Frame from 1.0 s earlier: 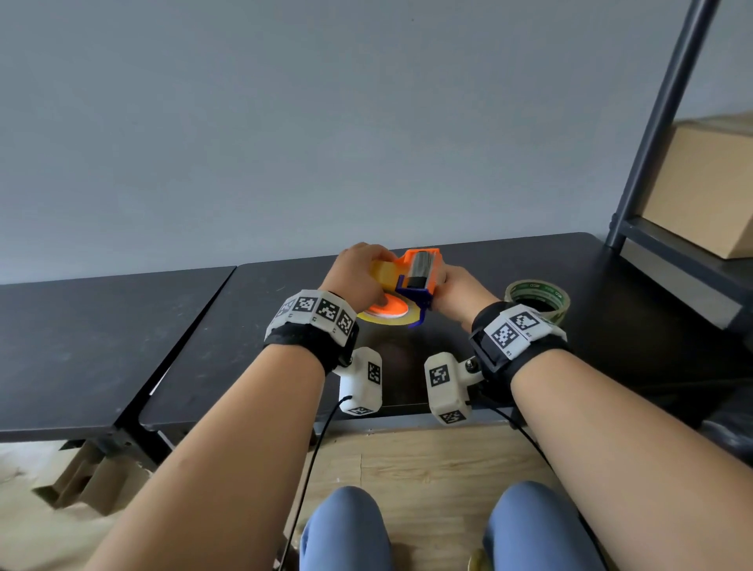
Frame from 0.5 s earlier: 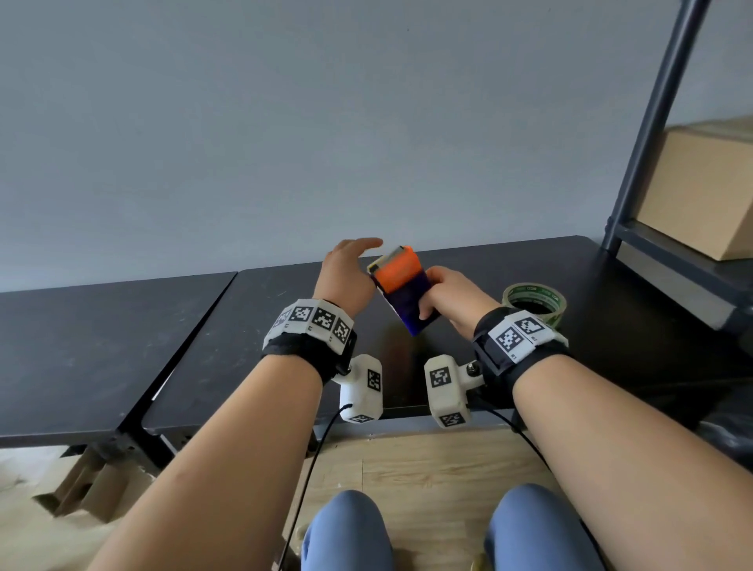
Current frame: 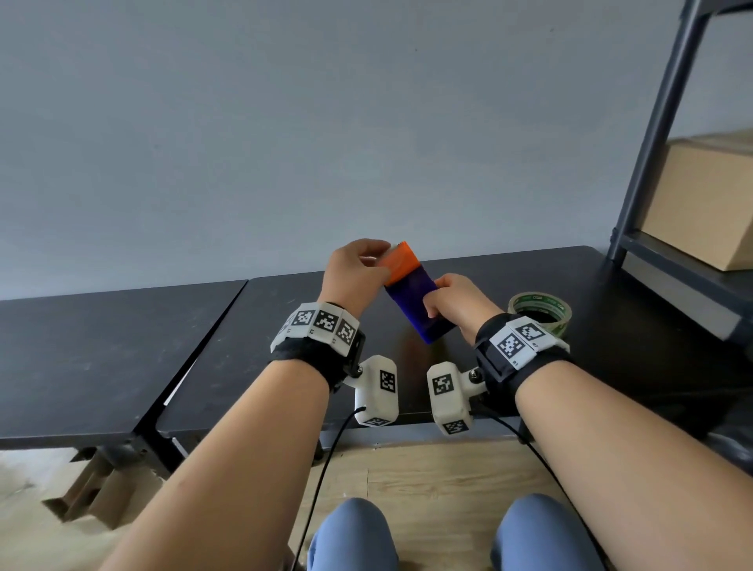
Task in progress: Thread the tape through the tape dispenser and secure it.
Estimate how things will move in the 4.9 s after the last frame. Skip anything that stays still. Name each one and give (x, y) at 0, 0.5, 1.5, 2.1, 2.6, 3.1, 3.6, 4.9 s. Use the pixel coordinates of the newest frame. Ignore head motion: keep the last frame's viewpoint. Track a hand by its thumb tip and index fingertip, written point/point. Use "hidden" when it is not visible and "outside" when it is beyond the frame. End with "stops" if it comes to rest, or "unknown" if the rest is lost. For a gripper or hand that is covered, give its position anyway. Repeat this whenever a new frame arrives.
orange and blue tape dispenser with yellow tape: (414, 291) (405, 290) (407, 291) (410, 290) (402, 286) (393, 296) (394, 298) (409, 296)
green printed tape roll: (540, 314) (540, 314) (540, 314) (540, 314) (540, 314) (540, 314) (540, 314) (499, 309)
left hand: (384, 271)/(389, 245) (361, 242)/(368, 245) (368, 252)/(373, 258) (377, 256)/(381, 248) (366, 291)/(385, 280) (359, 322)/(377, 315) (359, 316)/(366, 324) (415, 305)/(415, 281)
right hand: (432, 315)/(423, 299) (404, 287)/(412, 295) (404, 280)/(412, 291) (408, 278)/(416, 294) (405, 286)/(416, 280) (407, 303)/(405, 289) (405, 300)/(414, 289) (505, 315)/(482, 311)

